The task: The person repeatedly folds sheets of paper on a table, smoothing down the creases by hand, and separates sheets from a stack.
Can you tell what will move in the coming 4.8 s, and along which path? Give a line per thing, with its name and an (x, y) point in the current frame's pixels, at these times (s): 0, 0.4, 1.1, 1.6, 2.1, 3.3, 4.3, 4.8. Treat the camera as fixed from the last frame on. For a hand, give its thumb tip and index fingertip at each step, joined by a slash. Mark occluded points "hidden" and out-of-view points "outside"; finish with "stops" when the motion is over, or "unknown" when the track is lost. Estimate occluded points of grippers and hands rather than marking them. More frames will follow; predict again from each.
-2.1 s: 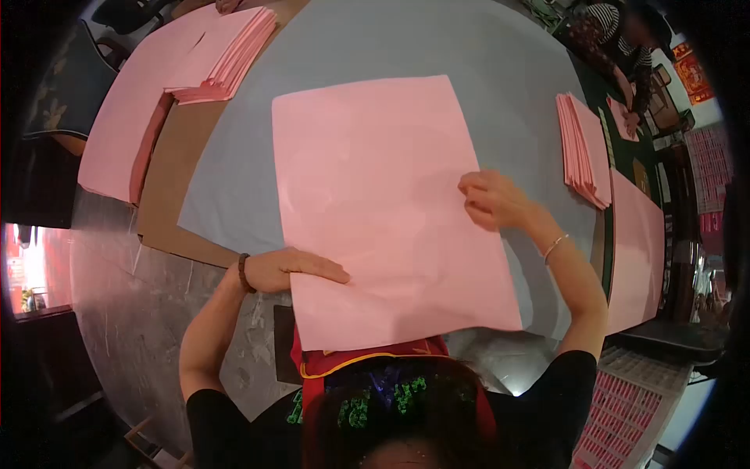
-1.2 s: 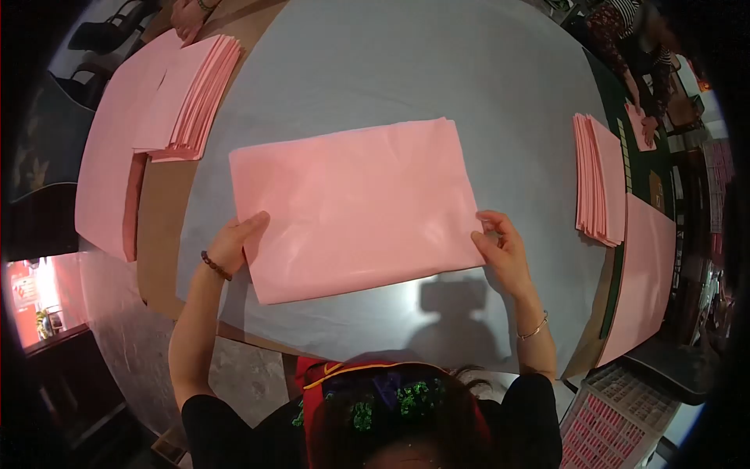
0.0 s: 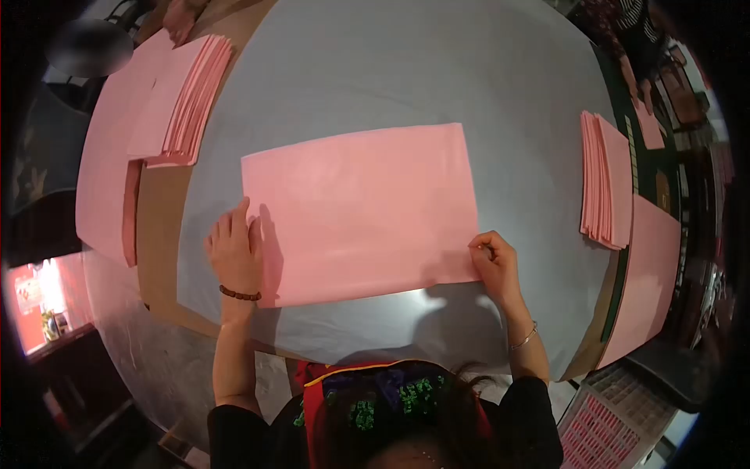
folded pink paper sheet: (363, 212) (379, 206) (408, 205) (412, 202) (405, 200) (404, 203) (411, 205) (410, 206)
left hand: (253, 227)/(252, 202) (430, 134)/(440, 125) (456, 124)/(454, 122) (453, 124)/(453, 124) (453, 123)/(455, 121) (453, 128)/(457, 129) (457, 129)/(463, 112) (460, 132)/(467, 111)
right hand: (475, 247)/(473, 248) (473, 249)/(471, 246) (478, 250)/(479, 244) (489, 262)/(508, 230) (477, 273)/(481, 265) (466, 277)/(477, 270) (477, 273)/(479, 274) (474, 279)/(474, 280)

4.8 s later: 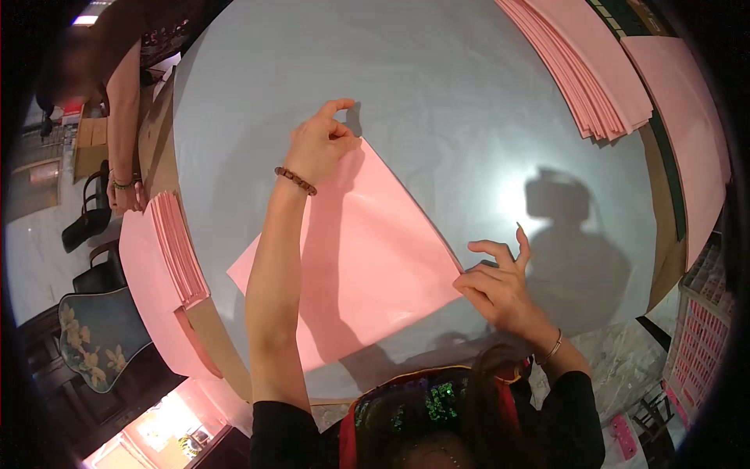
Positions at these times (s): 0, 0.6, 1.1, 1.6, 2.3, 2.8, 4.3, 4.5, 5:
folded pink paper sheet: (345, 259) (348, 262) (350, 264) (349, 270) (350, 270) (349, 272) (323, 284) (315, 283) (327, 289)
left hand: (356, 140)/(352, 110) (358, 144)/(344, 97) (355, 144)/(343, 94) (355, 142)/(343, 94) (355, 143)/(345, 93) (354, 142)/(345, 93) (390, 248)/(349, 211) (414, 306)/(370, 273) (327, 348)/(296, 335)
right hand: (464, 283)/(463, 285) (468, 278)/(471, 277) (466, 278)/(472, 279) (465, 282)/(472, 280) (473, 280)/(477, 279) (476, 302)/(478, 299) (415, 309)/(381, 268) (412, 309)/(381, 264) (418, 294)/(387, 256)

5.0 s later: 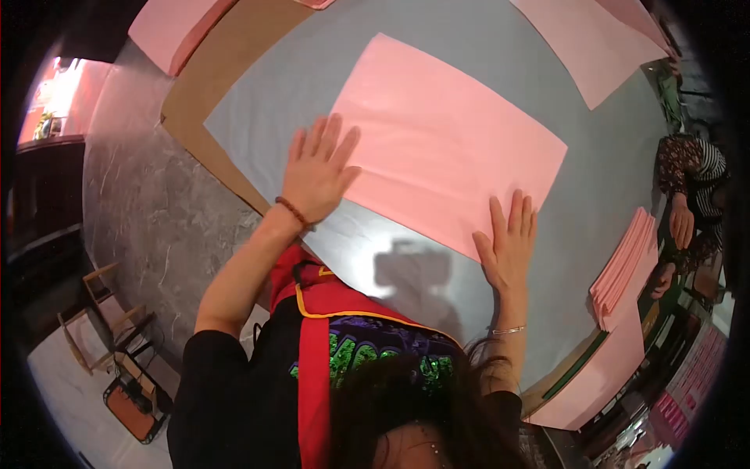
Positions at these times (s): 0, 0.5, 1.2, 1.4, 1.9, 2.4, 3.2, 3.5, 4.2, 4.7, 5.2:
folded pink paper sheet: (445, 152) (435, 145) (477, 157) (469, 162) (463, 159) (470, 207) (474, 214) (469, 218) (474, 225) (472, 227) (471, 236)
left hand: (357, 176)/(357, 134) (450, 229)/(448, 178) (477, 182)/(492, 142) (415, 85)/(413, 52) (403, 78)/(398, 47) (455, 119)/(465, 84) (371, 193)/(379, 151) (412, 305)/(447, 283) (405, 295)/(437, 274) (408, 299)/(443, 280) (409, 298)/(445, 281)
right hand: (472, 236)/(497, 197) (462, 243)/(495, 197) (466, 252)/(503, 203) (466, 253)/(502, 202) (466, 253)/(501, 203) (435, 297)/(486, 265) (435, 299)/(483, 273) (435, 299)/(483, 275) (518, 267)/(552, 252) (469, 329)/(496, 318) (466, 346)/(469, 331)

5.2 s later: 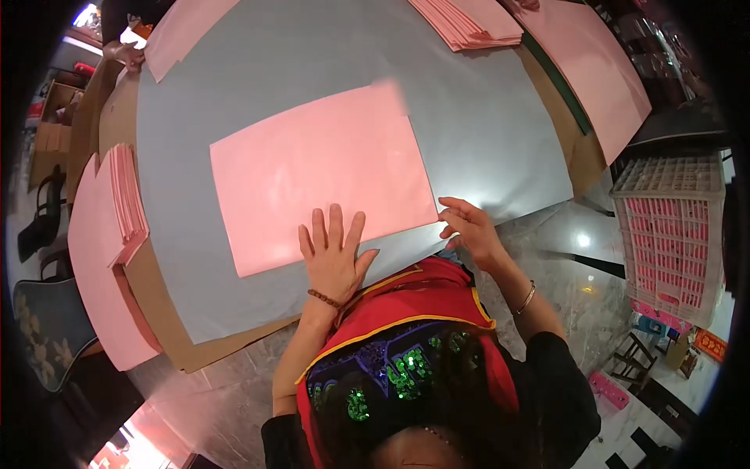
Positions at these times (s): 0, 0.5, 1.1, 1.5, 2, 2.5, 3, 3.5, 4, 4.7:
right hand: (445, 213)/(439, 202) (431, 227)/(432, 210) (427, 222)/(431, 221) (426, 218)/(427, 227) (424, 221)/(418, 225) (425, 224)/(418, 225) (427, 220)/(424, 225) (429, 216)/(434, 223) (426, 216)/(433, 225) (428, 222)/(423, 228)

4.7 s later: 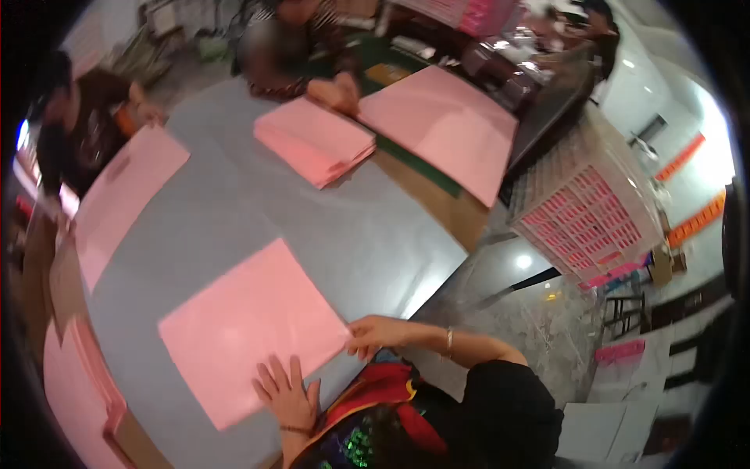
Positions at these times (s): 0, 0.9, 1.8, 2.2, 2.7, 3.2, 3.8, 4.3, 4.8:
folded pink paper sheet: (253, 333) (249, 335) (232, 341) (239, 350) (240, 334) (259, 321) stops
left hand: (316, 383)/(292, 359) (315, 382)/(292, 357) (238, 399)/(210, 389) (254, 375)/(225, 362) (314, 379)/(307, 356) (328, 385)/(306, 360) (324, 386)/(303, 358) (326, 387)/(311, 360) (325, 386)/(315, 361)
right hand: (346, 343)/(347, 348) (350, 332)/(360, 327) (318, 360)/(299, 345) (325, 360)/(306, 347) (329, 360)/(311, 344) (327, 371)/(311, 346) (321, 285)/(310, 256) (311, 263)/(309, 243) (306, 252)/(310, 237)

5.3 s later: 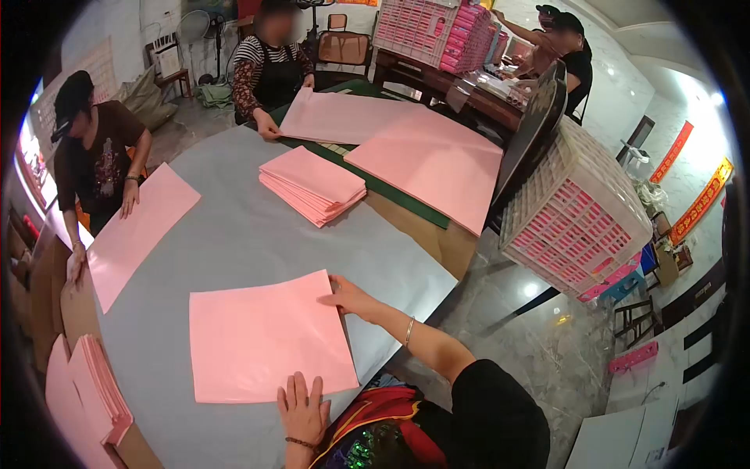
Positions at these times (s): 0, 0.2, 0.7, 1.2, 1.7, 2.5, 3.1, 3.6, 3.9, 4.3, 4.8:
folded pink paper sheet: (270, 342) (268, 340) (260, 351) (286, 375) (286, 376) (265, 356) (263, 360) (265, 360) (266, 359) (265, 360) (256, 364)
left hand: (327, 405)/(317, 380) (327, 403)/(318, 378) (324, 403)/(309, 378) (288, 421)/(285, 404) (275, 427)/(277, 416) (245, 408)/(242, 401) (243, 412)/(219, 398) (244, 413)/(220, 396) (246, 412)/(227, 395) (250, 420)/(230, 401) (240, 420)/(219, 405)
right hand: (318, 295)/(322, 278) (322, 305)/(316, 304) (338, 352)/(328, 353) (370, 380)/(347, 360) (348, 361)/(343, 356) (313, 324)/(313, 328) (316, 333)/(314, 331) stops

